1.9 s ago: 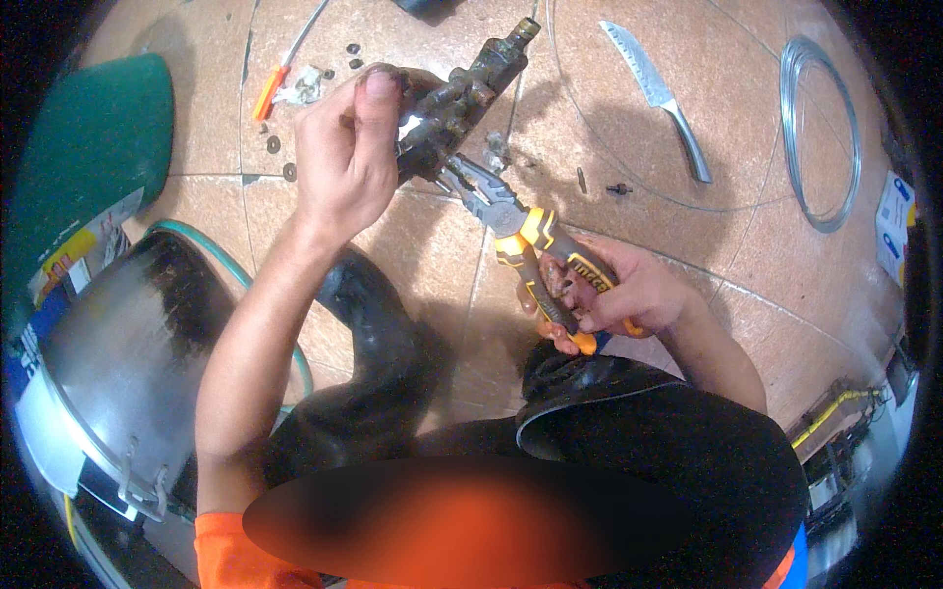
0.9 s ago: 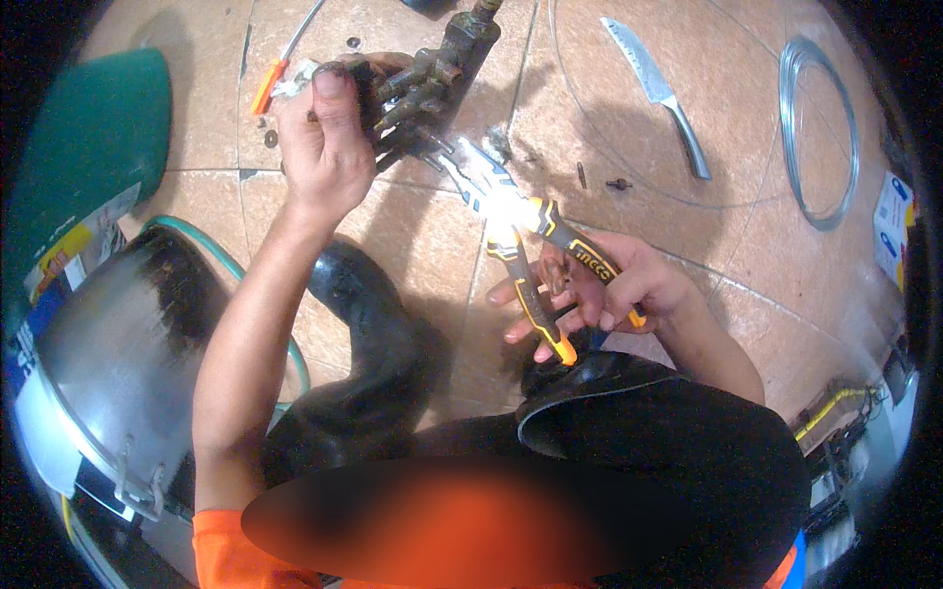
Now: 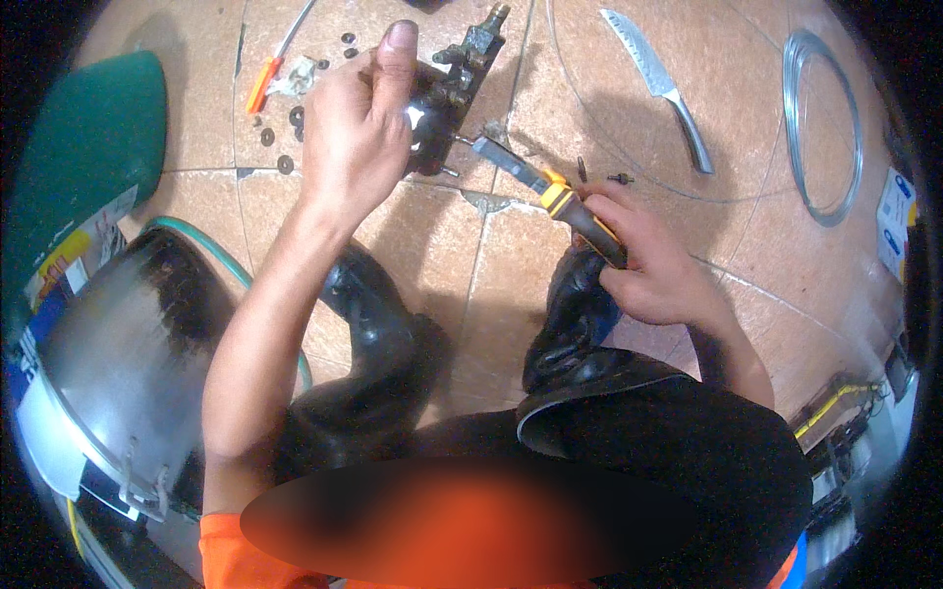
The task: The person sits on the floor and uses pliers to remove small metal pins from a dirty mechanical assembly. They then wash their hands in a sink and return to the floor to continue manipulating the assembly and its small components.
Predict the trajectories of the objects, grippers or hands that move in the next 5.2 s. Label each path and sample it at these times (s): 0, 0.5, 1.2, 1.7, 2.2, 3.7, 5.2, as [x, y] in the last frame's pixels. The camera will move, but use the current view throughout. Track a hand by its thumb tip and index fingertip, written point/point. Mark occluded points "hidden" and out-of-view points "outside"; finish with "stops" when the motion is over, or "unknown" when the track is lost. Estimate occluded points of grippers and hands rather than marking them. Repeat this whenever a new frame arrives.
greasy metal gas valve manifold: [446, 91] [439, 88] [414, 111] [394, 116] [376, 116] [380, 114] [394, 94]
yellow and black pliers: [551, 193] [516, 220] [547, 219] [567, 214] [587, 215] [633, 239] [547, 231]
small dark metal pin: [463, 140] [464, 159] [467, 182] [481, 161] [488, 171] [600, 234] [531, 129]
left hand: [411, 33]/[413, 86] [356, 61]/[410, 73] [348, 53]/[374, 107] [307, 62]/[363, 92] [295, 70]/[350, 90] [292, 67]/[356, 88] [299, 56]/[354, 79]
right hand: [612, 267]/[584, 229] [588, 325]/[539, 268] [600, 270]/[579, 233] [612, 266]/[604, 238] [620, 256]/[614, 235] [616, 263]/[621, 233] [613, 318]/[541, 258]

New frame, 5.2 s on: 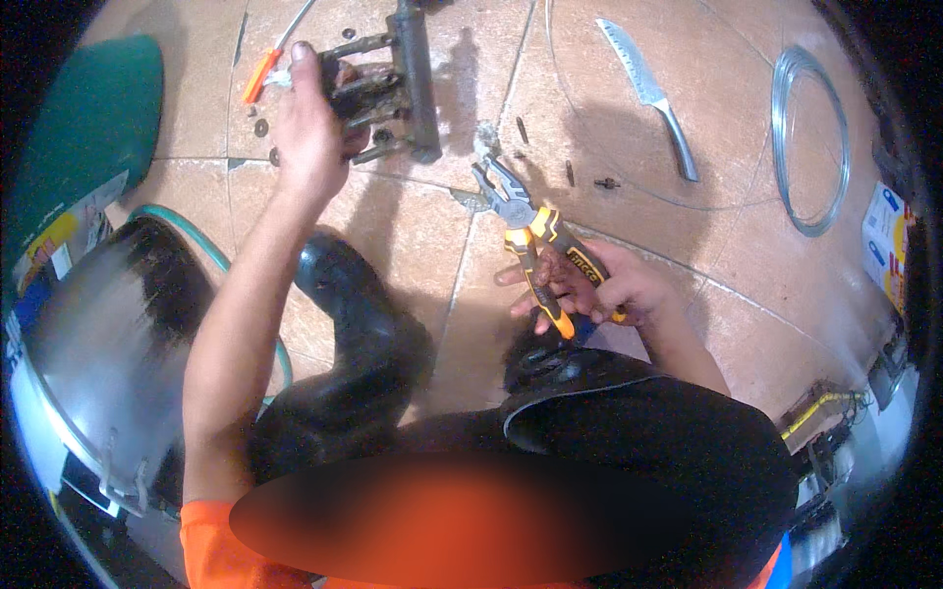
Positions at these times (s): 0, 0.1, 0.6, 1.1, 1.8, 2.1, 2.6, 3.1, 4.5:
greasy metal gas valve manifold: [386, 91] [382, 83] [390, 78] [398, 77] [422, 85] [426, 76] [447, 92] [419, 72] [434, 78]
yellow and black pliers: [530, 230] [510, 227] [494, 225] [490, 216] [512, 214] [495, 223] [498, 208] [497, 219] [515, 196]
small dark metal pin: hidden hidden [414, 141] [415, 144] [417, 157] [423, 147] [425, 167] [429, 144] [430, 156]
left hand: [297, 49]/[348, 75] [291, 45]/[351, 69] [269, 64]/[344, 74] [273, 65]/[355, 58] [389, 33]/[386, 76] [358, 38]/[395, 60] [423, 33]/[412, 77] [344, 35]/[377, 82] [403, 32]/[393, 73]
right hand: [594, 315]/[523, 255] [592, 320]/[511, 263] [604, 319]/[509, 269] [589, 309]/[509, 263] [574, 278]/[535, 236] [583, 318]/[498, 250] [557, 275]/[530, 237] [577, 308]/[513, 252] [574, 240]/[557, 215]

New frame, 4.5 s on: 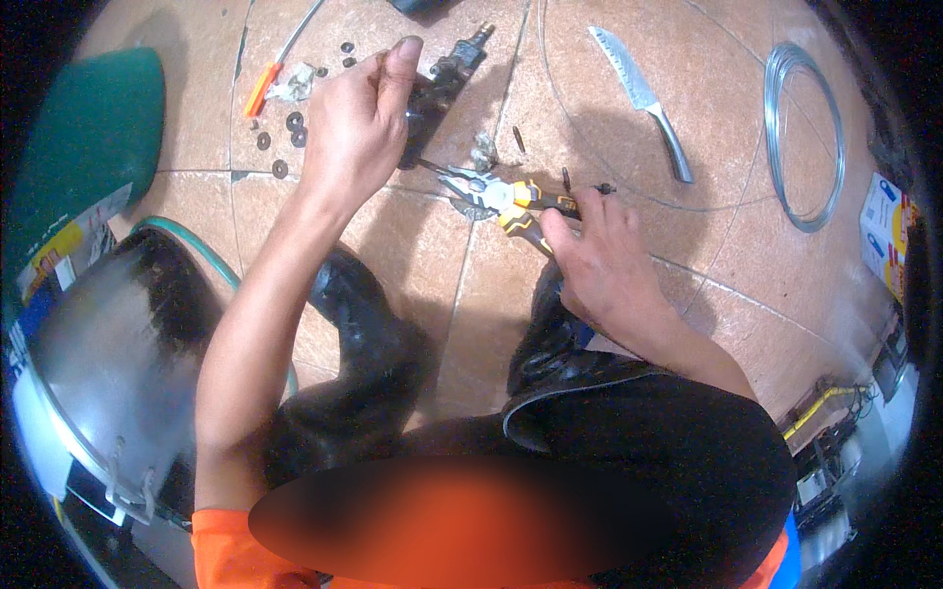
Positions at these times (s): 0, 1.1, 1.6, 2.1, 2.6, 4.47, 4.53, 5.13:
greasy metal gas valve manifold: [436, 91] [422, 213] [441, 218] [434, 215] [438, 211] [429, 215] [428, 214] [448, 180]
yellow and black pliers: [516, 205] [634, 222] [674, 172] [653, 153] stops
small dark metal pin: [433, 166] [520, 198] stops
left hand: [405, 47]/[396, 86] [365, 163]/[404, 193] [394, 175]/[425, 206] [389, 191]/[393, 208] [393, 197]/[393, 201] [382, 203]/[376, 192] [378, 205]/[376, 197] [181, 259]/[289, 215]
right hand: [575, 247]/[558, 223] [638, 280]/[643, 233] [678, 223]/[694, 191] [661, 199]/[675, 169] [661, 195]/[679, 167] [451, 256]/[448, 240] [445, 260]/[439, 243] [532, 333]/[464, 234]

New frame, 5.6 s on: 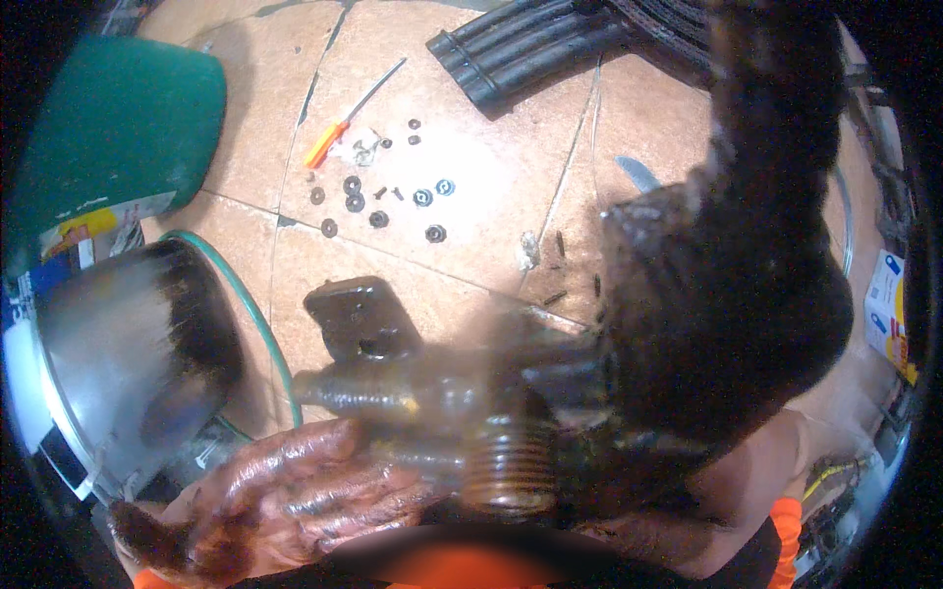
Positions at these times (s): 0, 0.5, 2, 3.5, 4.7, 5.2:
greasy metal gas valve manifold: [619, 368] [628, 371] [588, 367] [496, 308] [507, 316] [515, 326]
left hand: [141, 495]/[286, 445] [151, 500]/[287, 445] [121, 544]/[244, 473] [369, 339]/[453, 277] [427, 367]/[493, 269] [437, 393]/[497, 276]
right hand: [607, 530]/[624, 453] [602, 533]/[580, 480] [587, 545]/[553, 458] [579, 405]/[482, 385] [579, 405]/[487, 362] [586, 413]/[488, 364]

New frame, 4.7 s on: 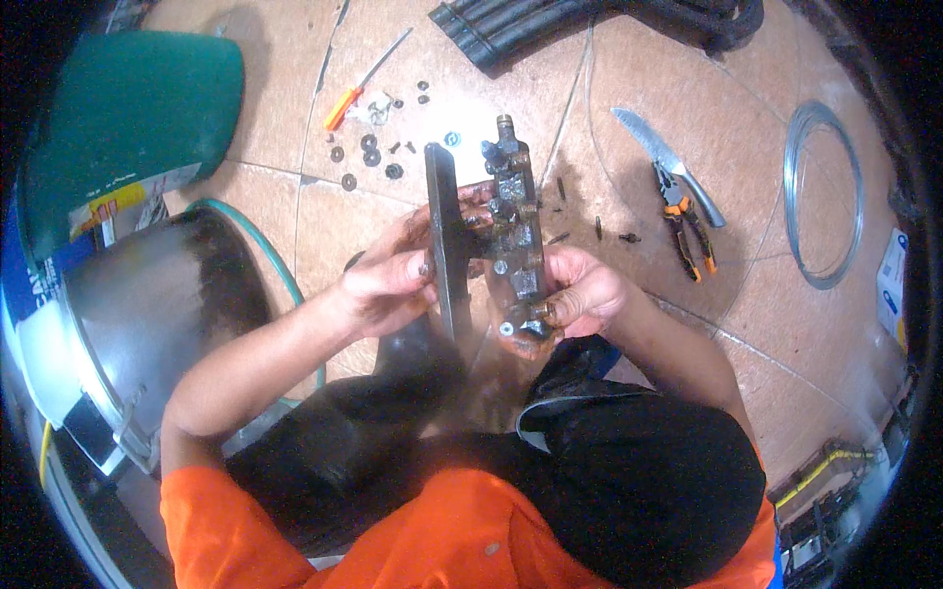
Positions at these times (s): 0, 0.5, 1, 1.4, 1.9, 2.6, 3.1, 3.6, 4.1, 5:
greasy metal gas valve manifold: [494, 236] [504, 243] [504, 208] [596, 226] [473, 248] [456, 304] [444, 343] stops
left hand: [417, 264]/[484, 202] [425, 286]/[488, 206] [413, 234]/[480, 180] [342, 258]/[351, 218] [345, 305]/[350, 272] [59, 370]/[67, 333] unknown
right hand: [560, 314]/[479, 278] [569, 323]/[480, 281] [537, 312]/[484, 242] [562, 291]/[544, 269] [505, 295]/[493, 273] unknown

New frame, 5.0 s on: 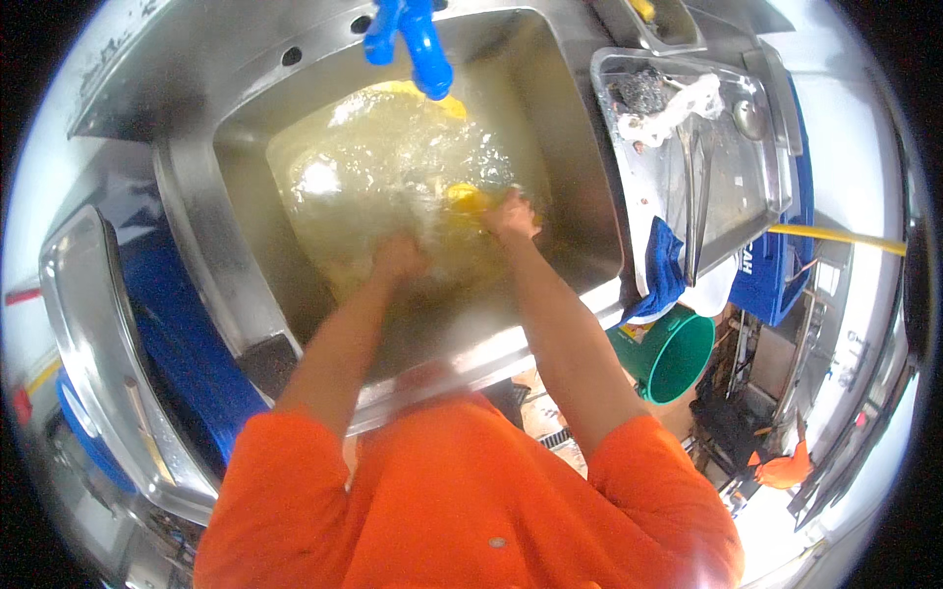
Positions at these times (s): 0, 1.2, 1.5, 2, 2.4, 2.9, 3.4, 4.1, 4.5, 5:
crumpled yellow plastic bag: [469, 200] [678, 158] stops
left hand: [428, 255]/[412, 234] [608, 98]/[615, 90] [532, 180]/[533, 166] [424, 189]/[416, 174] [389, 189]/[390, 162] [424, 172]/[423, 155] [429, 177]/[423, 158] [415, 175]/[409, 162] [402, 182]/[400, 170] [392, 198]/[384, 190]
right hand: [484, 214]/[507, 202] [610, 105]/[598, 81] [605, 116]/[592, 96] [589, 286]/[601, 259] [548, 293]/[569, 274] [545, 275]/[563, 263] [540, 276]/[559, 265] [538, 285]/[559, 268] [543, 283]/[560, 264] [546, 283]/[564, 269]

